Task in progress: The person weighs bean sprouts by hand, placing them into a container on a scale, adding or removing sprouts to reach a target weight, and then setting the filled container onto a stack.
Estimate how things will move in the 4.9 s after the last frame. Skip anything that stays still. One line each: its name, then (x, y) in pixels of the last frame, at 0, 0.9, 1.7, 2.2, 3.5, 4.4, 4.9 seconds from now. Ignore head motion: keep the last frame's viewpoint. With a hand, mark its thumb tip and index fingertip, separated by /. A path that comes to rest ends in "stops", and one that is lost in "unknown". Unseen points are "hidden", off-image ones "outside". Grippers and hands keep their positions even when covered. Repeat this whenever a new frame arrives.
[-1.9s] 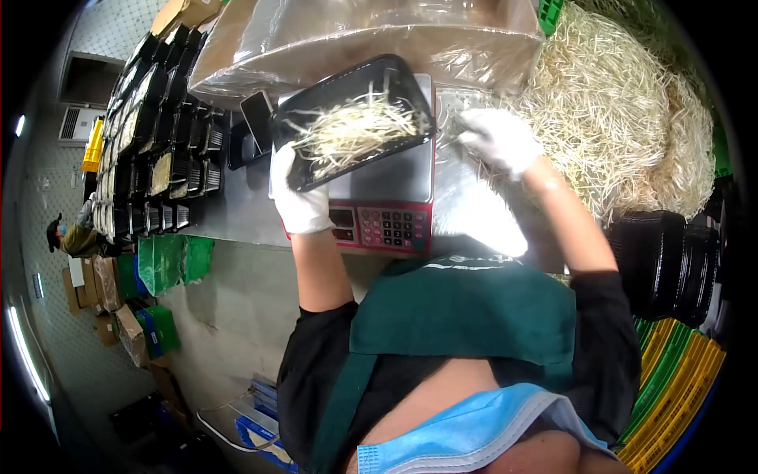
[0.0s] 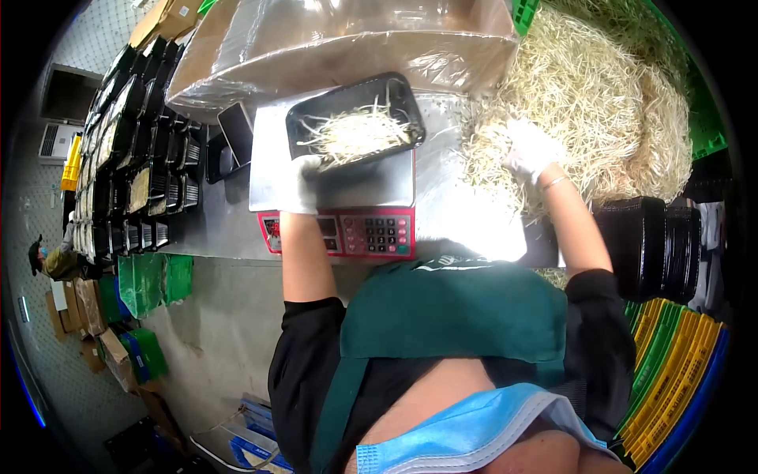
black plastic tray: (355, 123) (390, 148) (351, 151) (352, 154) (380, 156) (385, 156) (400, 154)
handful of bean sprouts: (497, 148) (373, 143) (350, 153) (346, 158) (375, 164) hidden hidden
handful of bean sprouts: hidden hidden hidden (494, 159) (526, 151) (405, 149) (406, 154)
left hand: (315, 154)/(312, 144) (327, 153)/(331, 139) (288, 170)/(289, 158) (291, 171)/(288, 159) (317, 167)/(324, 159) (399, 169)/(371, 107) (395, 168)/(372, 109)
right hand: (511, 132)/(497, 111) (381, 127)/(369, 109) (521, 176)/(530, 111) (499, 150)/(493, 140) (534, 158)/(534, 121) (419, 164)/(387, 124) (493, 106)/(489, 98)

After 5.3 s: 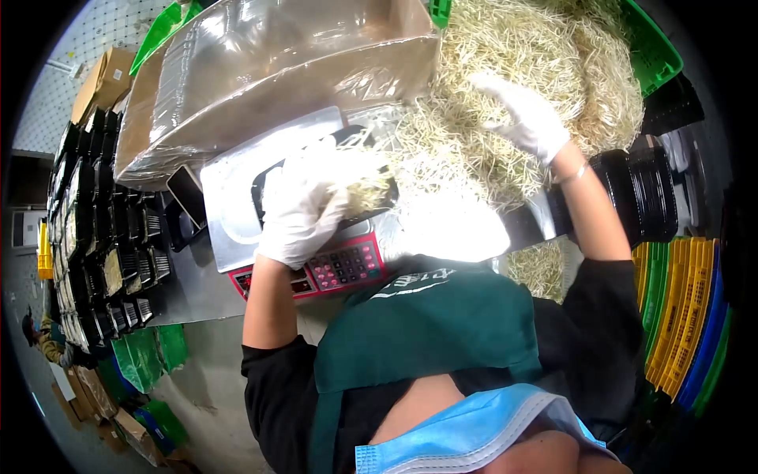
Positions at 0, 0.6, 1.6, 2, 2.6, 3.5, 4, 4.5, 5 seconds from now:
handful of bean sprouts: (349, 178) (317, 168) (317, 168) (317, 168) (317, 168) (317, 168) hidden hidden hidden
handful of bean sprouts: hidden hidden (462, 189) (463, 152) (439, 165) (444, 144) (319, 158) (349, 163) (352, 162)
left hand: (341, 196)/(336, 161) (427, 235)/(431, 207) (462, 216)/(441, 147) (430, 164)/(423, 130) (436, 233)/(394, 198) (366, 202)/(369, 166) (249, 163)/(228, 141) (345, 198)/(312, 130) (340, 206)/(309, 140)
right hand: (489, 120)/(474, 85) (545, 80)/(531, 48) (473, 216)/(468, 153) (499, 149)/(481, 128) (455, 180)/(458, 115) (463, 161)/(456, 122) (350, 145)/(293, 110) (370, 183)/(338, 125) (420, 126)/(393, 104)

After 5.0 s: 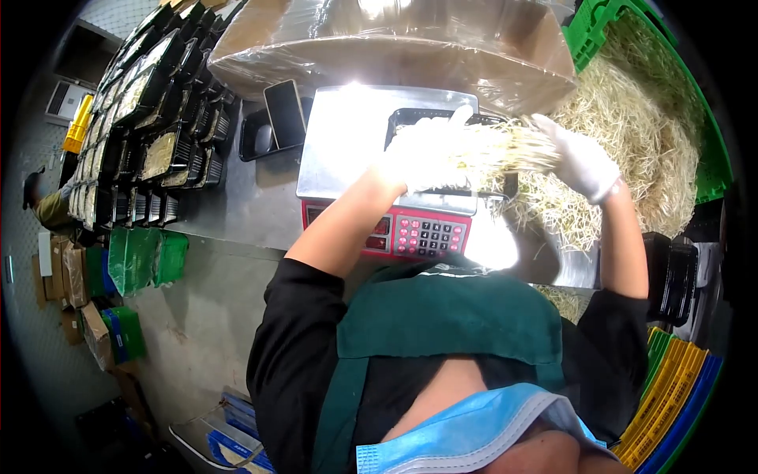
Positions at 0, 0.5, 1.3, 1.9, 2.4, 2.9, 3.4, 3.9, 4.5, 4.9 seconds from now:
black plastic tray: (456, 152) (447, 163) (439, 158) (460, 162) (431, 163) (360, 179) (410, 162) (419, 157) (425, 163) (427, 162)
clear plastic lid: hidden hidden hidden hidden hidden hidden (439, 10) (420, 9) (433, 152) (426, 158)
handful of bean sprouts: (486, 149) (455, 160) hidden hidden hidden hidden hidden hidden hidden hidden
left hand: (469, 180)/(462, 112) (451, 157)/(462, 116) (465, 160)/(483, 144) (466, 186)/(480, 143) (437, 168)/(437, 131) (359, 198)/(342, 148) (423, 183)/(408, 119) (438, 178)/(420, 114) (387, 141)/(396, 132) (374, 117)/(369, 103)
right hand: (553, 148)/(539, 120) (485, 221)/(493, 178) (480, 176)/(467, 109) (548, 197)/(548, 179) (456, 186)/(472, 125) (436, 146)/(433, 99) (434, 8)/outside outside (507, 135)/(502, 113) (475, 121)/(469, 121)

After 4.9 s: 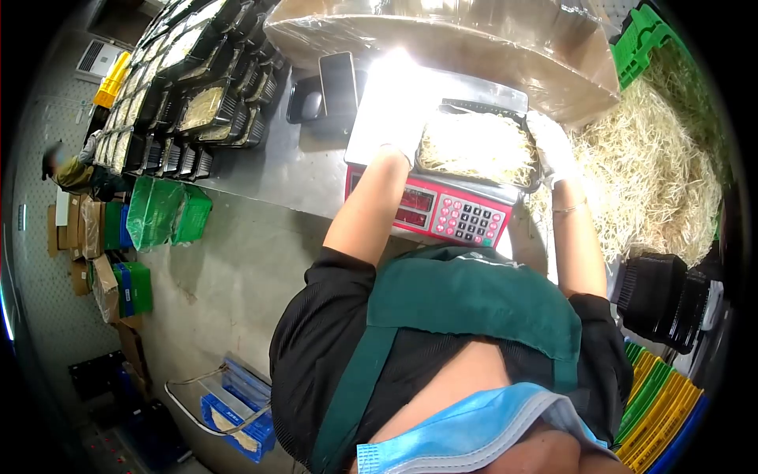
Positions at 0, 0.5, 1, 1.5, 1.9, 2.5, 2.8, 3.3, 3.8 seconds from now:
black plastic tray: (477, 147) (481, 147) (467, 139) (387, 125) (187, 106) (183, 99) stops
black plastic tray: hidden hidden hidden hidden hidden (695, 236) (579, 163) (527, 156) (580, 179)
clear plastic lid: (477, 143) (481, 143) (467, 135) (386, 123) (184, 103) (179, 98) stops
left hand: (435, 96)/(431, 82) (423, 147)/(429, 145) (471, 205)/(479, 215) (355, 134)/(366, 134) (173, 112)/(182, 112) (448, 144)/(443, 113) (549, 165)/(533, 134) (481, 157)/(486, 139) (555, 172)/(545, 138)
right hand: (525, 116)/(519, 116) (532, 168)/(528, 188) (443, 77)/(465, 68) (515, 92)/(518, 67) (662, 254)/(681, 271) (673, 254)/(677, 238) (605, 221)/(622, 164) (563, 185)/(574, 152) (617, 180)/(626, 132)

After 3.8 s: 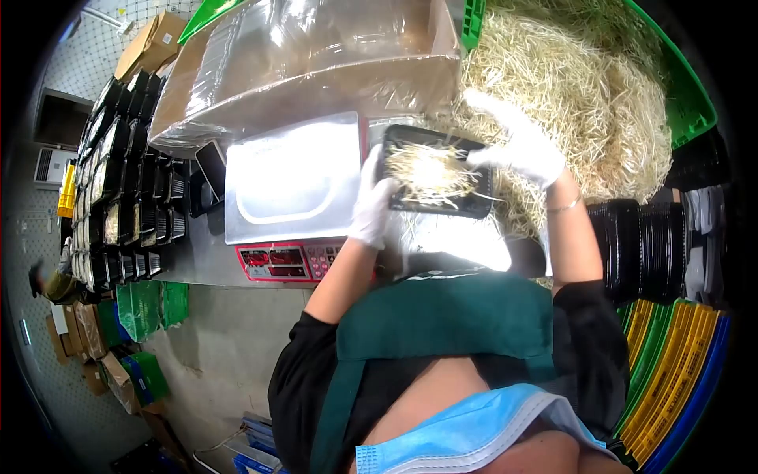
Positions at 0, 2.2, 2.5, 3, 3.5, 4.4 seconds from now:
black plastic tray: (435, 173) (353, 141) (353, 178) (292, 191) (313, 186) (288, 191)
handful of bean sprouts: (429, 172) (352, 140) hidden hidden hidden hidden
handful of bean sprouts: hidden (464, 161) (360, 154) (307, 181) (340, 175) (299, 187)
left hand: (393, 183)/(382, 149) (321, 162)/(299, 119) (347, 186)/(307, 145) (326, 195)/(286, 136) (341, 205)/(307, 139) (322, 198)/(297, 142)
right hand: (470, 157)/(473, 91) (496, 138)/(478, 107) (374, 158)/(347, 112) (310, 214)/(302, 160) (370, 177)/(349, 118) (289, 223)/(282, 181)

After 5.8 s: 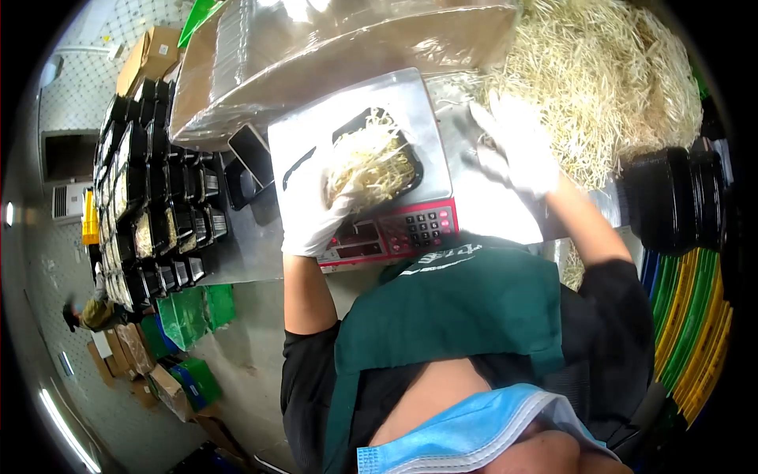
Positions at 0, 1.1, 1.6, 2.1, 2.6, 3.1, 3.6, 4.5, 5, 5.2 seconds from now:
black plastic tray: (355, 168) (361, 167) (349, 183) (352, 176) (359, 167) (370, 154) (376, 158) (362, 159) (374, 155) (374, 155)
clear plastic lid: hidden hidden hidden hidden hidden hidden (267, 20) (266, 29) (319, 6) (296, 60)
left hand: (361, 184)/(335, 146) (370, 187)/(333, 137) (339, 183)/(294, 130) (354, 191)/(327, 138) (290, 186)/(279, 176) (390, 175)/(372, 128) (392, 180)/(353, 113) (324, 206)/(269, 166) (261, 240)/(239, 225) (214, 209)/(195, 195)
right hand: (485, 151)/(482, 109) (418, 87)/(405, 79) (388, 93)/(387, 65) (372, 147)/(365, 112) (434, 161)/(442, 80) (359, 163)/(368, 121) (275, 34)/(270, 23) (273, 39)/(279, 33) outside (295, 16)/outside

